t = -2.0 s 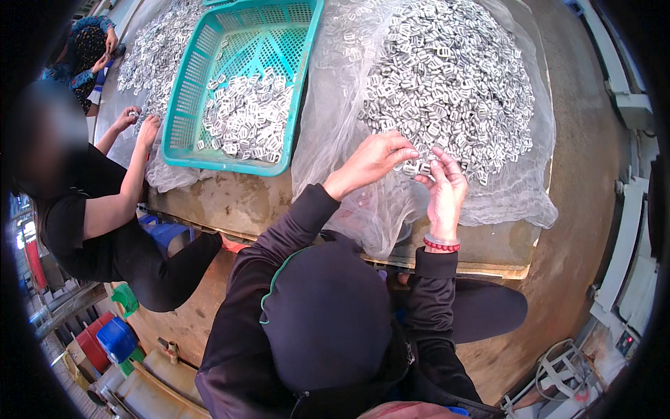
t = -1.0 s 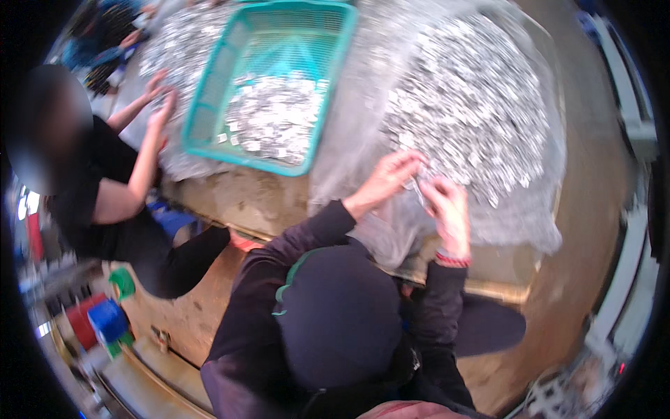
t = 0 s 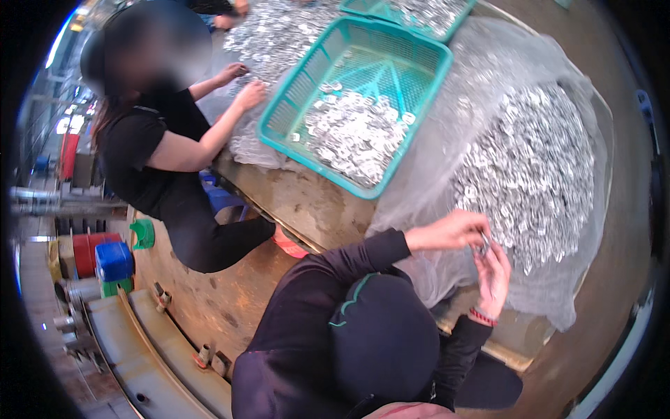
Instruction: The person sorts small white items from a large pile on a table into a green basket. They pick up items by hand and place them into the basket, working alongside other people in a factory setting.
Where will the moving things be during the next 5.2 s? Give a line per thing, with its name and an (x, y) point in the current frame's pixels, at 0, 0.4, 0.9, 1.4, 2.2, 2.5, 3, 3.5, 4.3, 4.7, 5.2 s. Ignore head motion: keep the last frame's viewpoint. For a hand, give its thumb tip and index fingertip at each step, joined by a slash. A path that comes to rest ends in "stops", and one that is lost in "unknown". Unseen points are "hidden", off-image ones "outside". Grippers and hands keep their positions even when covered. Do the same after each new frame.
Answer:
bunch of small white buckles: (483, 244) (477, 246) (479, 245) (452, 217) hidden hidden hidden hidden hidden hidden hidden
bunch of small white buckles: hidden hidden hidden hidden hidden hidden hidden (504, 222) (486, 236) (490, 235) (493, 252)
left hand: (480, 244)/(483, 234) (469, 242)/(475, 232) (474, 239)/(481, 237) (461, 192)/(468, 212) (459, 218)/(475, 212) (461, 197)/(470, 185) (462, 209)/(459, 191) (479, 198)/(477, 194) (482, 234)/(483, 224) (485, 235)/(494, 224) (478, 219)/(473, 218)
right hand: (490, 250)/(490, 239) (484, 250)/(483, 240) (487, 248)/(485, 244) (483, 227)/(490, 212) (515, 244)/(527, 234) (472, 246)/(493, 233) (485, 231)/(505, 210) (504, 225)/(507, 219) (489, 239)/(493, 231) (484, 241)/(486, 235) (496, 244)/(500, 238)

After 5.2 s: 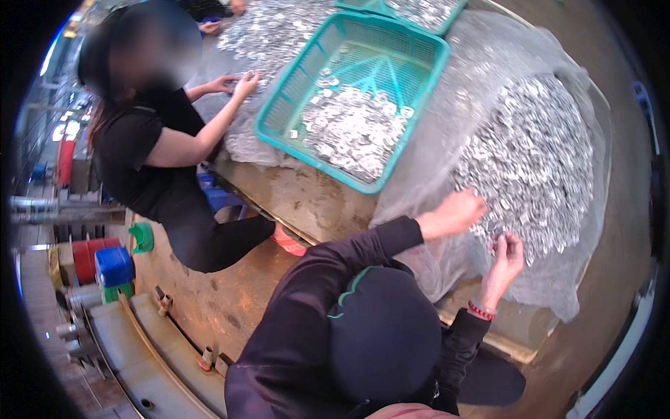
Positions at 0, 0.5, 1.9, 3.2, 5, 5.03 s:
bunch of small white buckles: (496, 244) (500, 233) (485, 232) hidden hidden hidden
left hand: (481, 211)/(475, 210) (490, 235)/(495, 224) (483, 225)/(483, 228) (426, 104)/(424, 82) (490, 184)/(482, 185) (489, 178)/(482, 180)
right hand: (499, 236)/(503, 229) (504, 242)/(509, 231) (493, 241)/(497, 236) (460, 253)/(465, 236) (511, 244)/(517, 242) (510, 243)/(517, 240)

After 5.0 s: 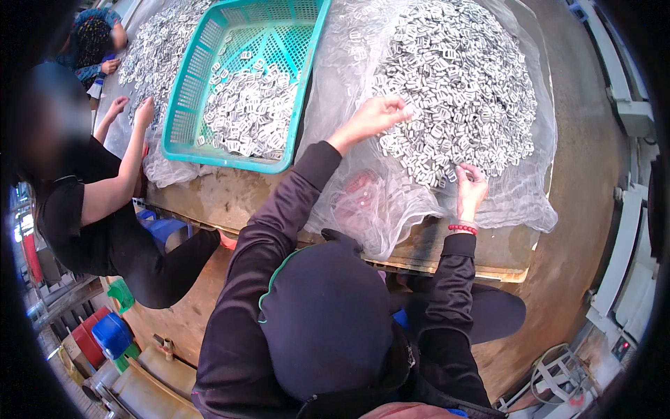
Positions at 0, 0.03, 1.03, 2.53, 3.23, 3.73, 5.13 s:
bunch of small white buckles: (404, 110) (402, 103) (384, 123) (378, 119) (374, 131) (392, 134) (415, 142)
left hand: (409, 115)/(400, 119) (404, 109)/(397, 114) (395, 109)/(411, 116) (385, 120)/(389, 110) (382, 129)/(406, 111) (406, 143)/(412, 137) (418, 160)/(421, 157)
right hand: (458, 169)/(464, 165) (456, 169)/(463, 163) (454, 173)/(461, 167) (466, 188)/(468, 185) (440, 171)/(446, 174) (440, 170)/(447, 165) (475, 161)/(476, 163)

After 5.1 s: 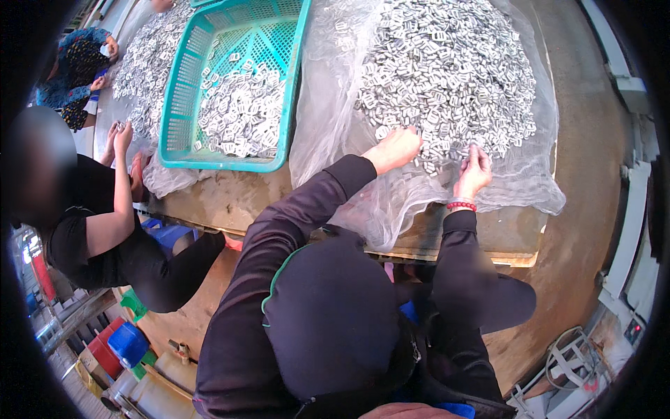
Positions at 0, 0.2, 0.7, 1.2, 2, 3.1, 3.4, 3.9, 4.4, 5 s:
bunch of small white buckles: (412, 132) hidden hidden hidden (393, 122) (412, 155) (417, 165) (364, 119) (378, 115) (378, 115)
bunch of small white buckles: (468, 157) (498, 162) (461, 158) (443, 163) (457, 153) (448, 177) (437, 186) (441, 146) (476, 157) (473, 165)
left hand: (416, 151)/(420, 147) (408, 147)/(413, 143) (413, 139)/(414, 132) (412, 147)/(416, 138) (408, 115)/(404, 124) (433, 172)/(448, 167) (413, 184)/(433, 172) (360, 97)/(360, 114) (377, 104)/(389, 93) (382, 123)/(380, 121)
right hand: (476, 147)/(477, 150) (510, 154)/(506, 152) (461, 141)/(463, 136) (432, 160)/(439, 156) (451, 145)/(449, 139) (445, 165)/(443, 165) (434, 175)/(430, 175) (434, 144)/(444, 143) (479, 152)/(480, 143) (469, 151)/(473, 150)

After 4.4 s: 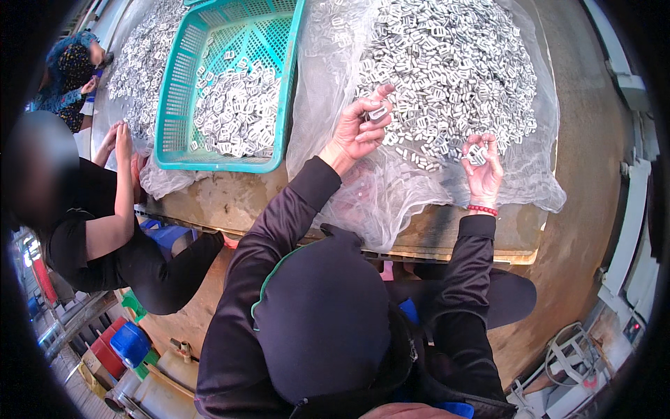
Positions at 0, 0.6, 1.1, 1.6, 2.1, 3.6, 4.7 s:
bunch of small white buckles: (476, 155) (473, 163) (450, 147) hidden hidden (471, 188) (408, 147)
left hand: (375, 102)/(387, 91) (380, 120)/(378, 119) (385, 109)/(380, 117) (405, 120)/(402, 131) (403, 139)/(401, 133) (228, 63)/(223, 63) (394, 136)/(398, 134)
right hand: (480, 150)/(481, 141) (469, 149)/(473, 147) (448, 136)/(453, 125) (443, 143)/(452, 131) (440, 141)/(448, 133) (485, 180)/(477, 172) (408, 146)/(410, 139)

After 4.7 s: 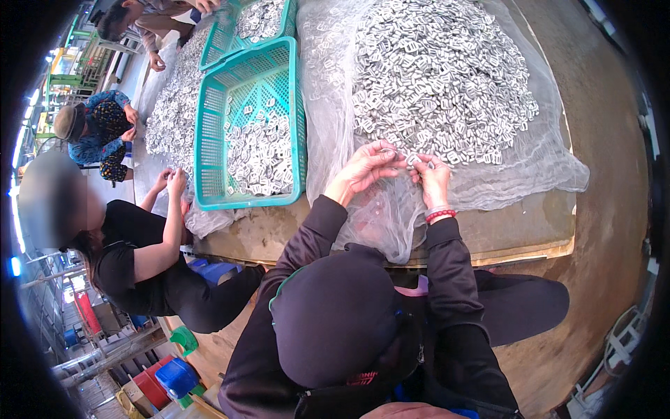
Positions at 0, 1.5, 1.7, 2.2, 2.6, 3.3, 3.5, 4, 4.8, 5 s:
bunch of small white buckles: (412, 161) (416, 173) (417, 172) (432, 169) (400, 155) (399, 157) (349, 133) hidden hidden hidden
left hand: (392, 153)/(397, 150) (404, 176)/(403, 171) (405, 174)/(403, 168) (379, 144)/(386, 144) (390, 158)/(384, 149) (391, 147)/(407, 147) (335, 122)/(349, 116) (384, 132)/(386, 107) (413, 147)/(407, 131) (412, 109)/(418, 106)
right hand: (415, 161)/(417, 154) (411, 175)/(412, 171) (411, 172)/(413, 165) (432, 157)/(428, 151) (404, 161)/(409, 154) (398, 155)/(397, 139) (416, 147)/(419, 129) (419, 147)/(424, 111) (426, 140)/(426, 133) (446, 126)/(437, 120)

